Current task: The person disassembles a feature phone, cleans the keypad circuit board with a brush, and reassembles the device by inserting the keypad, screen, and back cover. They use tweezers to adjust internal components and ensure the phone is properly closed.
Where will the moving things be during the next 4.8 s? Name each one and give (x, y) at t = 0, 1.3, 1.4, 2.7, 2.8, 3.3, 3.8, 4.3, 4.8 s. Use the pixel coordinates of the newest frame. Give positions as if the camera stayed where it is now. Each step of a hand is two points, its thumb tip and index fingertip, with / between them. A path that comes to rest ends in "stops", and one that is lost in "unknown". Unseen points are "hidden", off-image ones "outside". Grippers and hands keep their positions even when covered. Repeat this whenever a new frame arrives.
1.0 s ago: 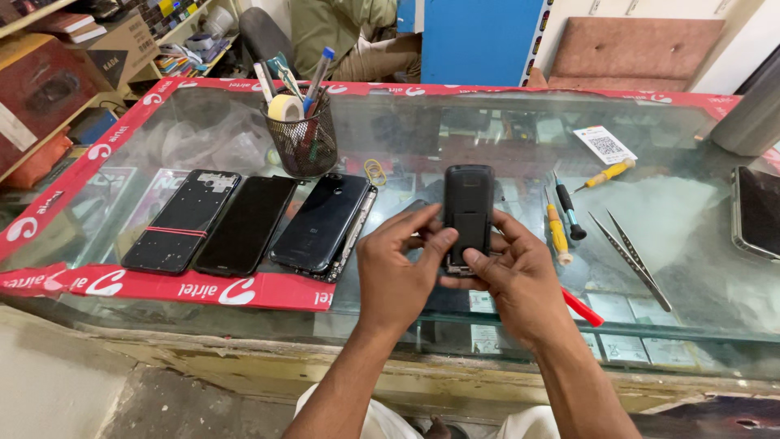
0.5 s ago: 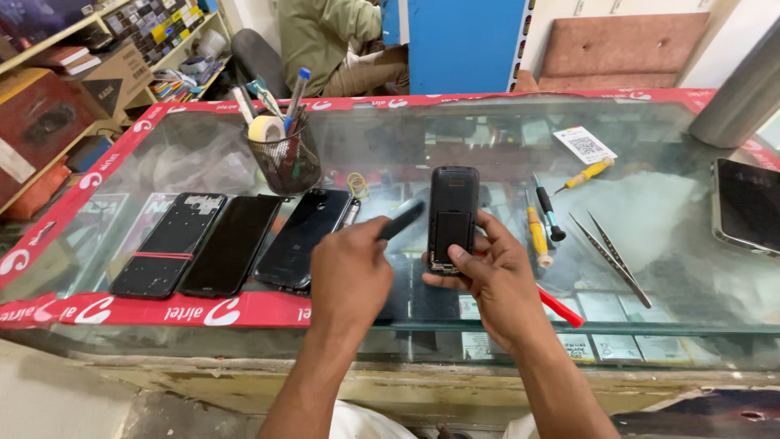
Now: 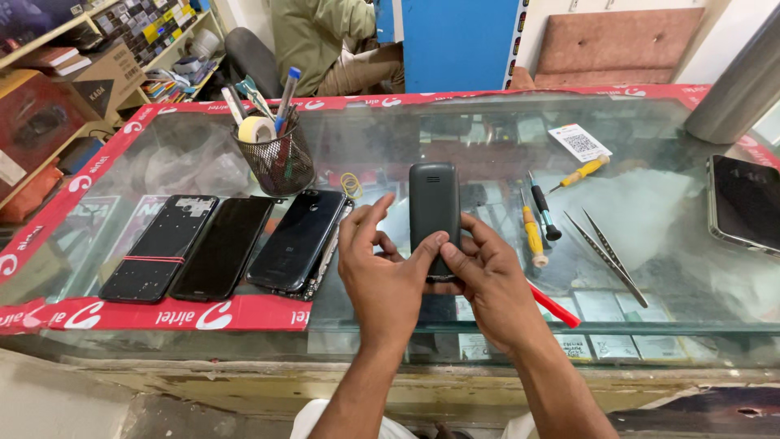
black feature phone: (435, 224) (426, 225) (427, 222) (442, 216) (436, 217) (430, 223) (421, 229) (419, 242) (416, 247)
dark grey phone back cover: (434, 219) (427, 222) (427, 220) (433, 217) (429, 217) (432, 223) (420, 231) (420, 246) (417, 252)
left hand: (439, 241)/(400, 202) (435, 199)/(426, 186) (446, 219)/(408, 185) (445, 228)/(443, 193) (443, 228)/(438, 194) (422, 205)/(430, 196) (413, 235)/(398, 195) (414, 253)/(401, 236) (403, 250)/(387, 219)
right hand: (448, 244)/(440, 214) (427, 264)/(433, 232) (432, 259)/(442, 223) (434, 271)/(448, 206) (436, 267)/(440, 215) (429, 260)/(425, 242) (429, 246)/(429, 217) (440, 255)/(443, 233) (444, 247)/(448, 221)

